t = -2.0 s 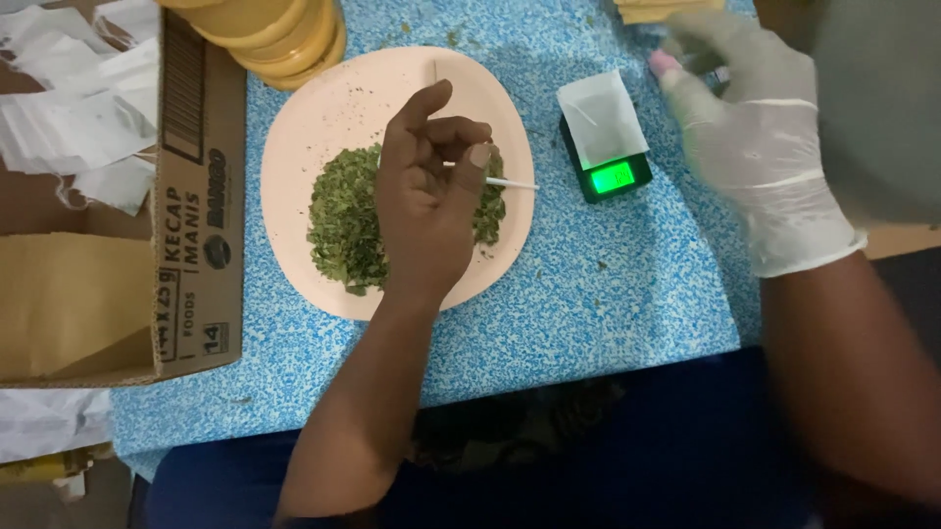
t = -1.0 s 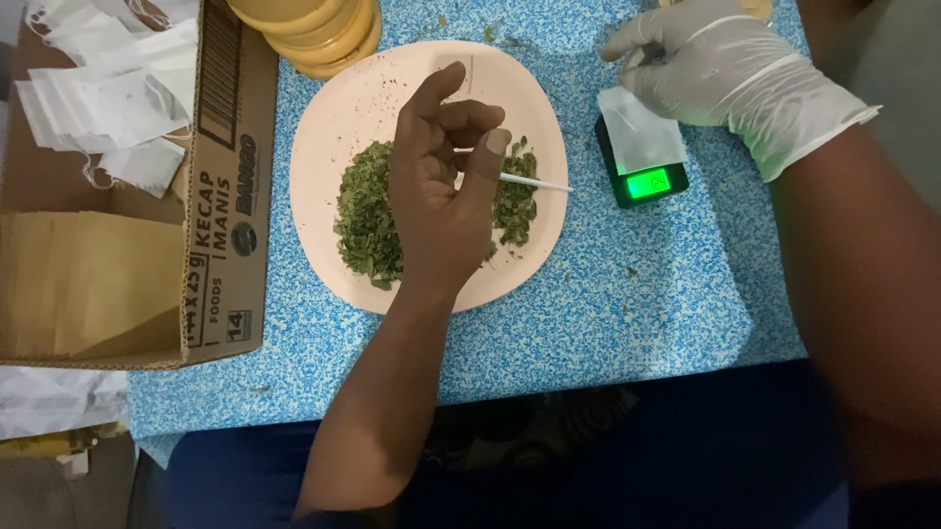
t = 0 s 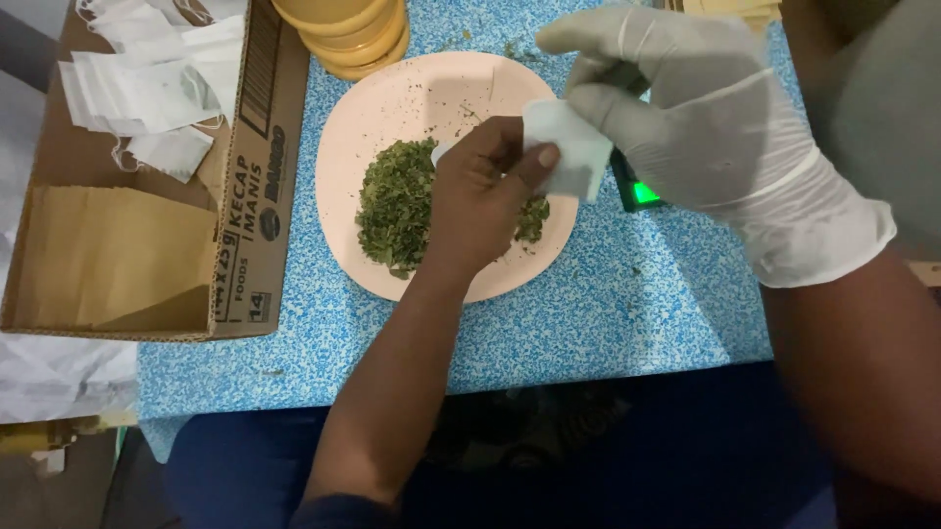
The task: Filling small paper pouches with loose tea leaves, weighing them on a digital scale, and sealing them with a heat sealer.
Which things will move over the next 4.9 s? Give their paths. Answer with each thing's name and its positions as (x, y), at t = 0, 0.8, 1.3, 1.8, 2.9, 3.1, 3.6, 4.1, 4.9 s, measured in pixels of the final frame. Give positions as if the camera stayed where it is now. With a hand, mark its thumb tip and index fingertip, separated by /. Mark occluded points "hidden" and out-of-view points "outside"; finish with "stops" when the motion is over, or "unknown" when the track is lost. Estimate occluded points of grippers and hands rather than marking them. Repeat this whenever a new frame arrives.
white paper tea pouch: (568, 148) (548, 125) (550, 127) (552, 127) (560, 127) (560, 128) (562, 127) (594, 146) (692, 97)
small white plastic spoon: (507, 166) (518, 174) (519, 174) (519, 175) (525, 173) stops
left hand: (552, 153)/(546, 129) (531, 135)/(529, 128) (533, 136)/(534, 126) (533, 136)/(534, 125) (539, 136)/(534, 132) (540, 137)/(536, 130) (540, 137)/(537, 126) (563, 154)/(562, 141) (568, 151)/(561, 120)
right hand: (583, 85)/(553, 32) (697, 151)/(665, 125) (710, 154)/(665, 121) (713, 160)/(667, 119) (726, 174)/(694, 135) (723, 175)/(693, 133) (713, 179)/(684, 139) (673, 168)/(679, 114) (692, 135)/(719, 47)

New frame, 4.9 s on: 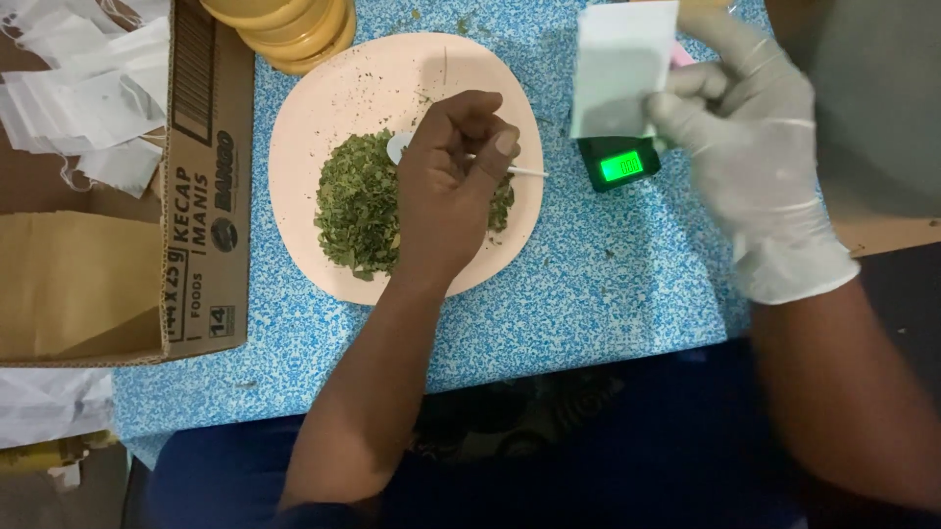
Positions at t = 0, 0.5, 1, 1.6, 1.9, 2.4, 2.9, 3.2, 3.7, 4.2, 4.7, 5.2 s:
white paper tea pouch: (623, 71) (617, 96) (613, 110) stops
left hand: (508, 138)/(499, 105) (504, 138)/(495, 104) (503, 137)/(494, 104) (496, 133)/(488, 102) (497, 134)/(488, 100) (496, 133)/(488, 102) (495, 133)/(488, 101) (496, 134)/(488, 103) (495, 135)/(487, 102) (494, 133)/(489, 102) (492, 134)/(486, 102) (484, 130)/(478, 99)
right hand: (645, 109)/(665, 9) (649, 110)/(662, 37) (678, 92)/(667, 53) (734, 68)/(726, 35) (735, 75)/(733, 37) (733, 82)/(737, 33) (733, 85)/(740, 34) (731, 83)/(737, 33) (726, 83)/(726, 35) (730, 81)/(731, 37) (725, 81)/(730, 42) (653, 50)/(661, 21)

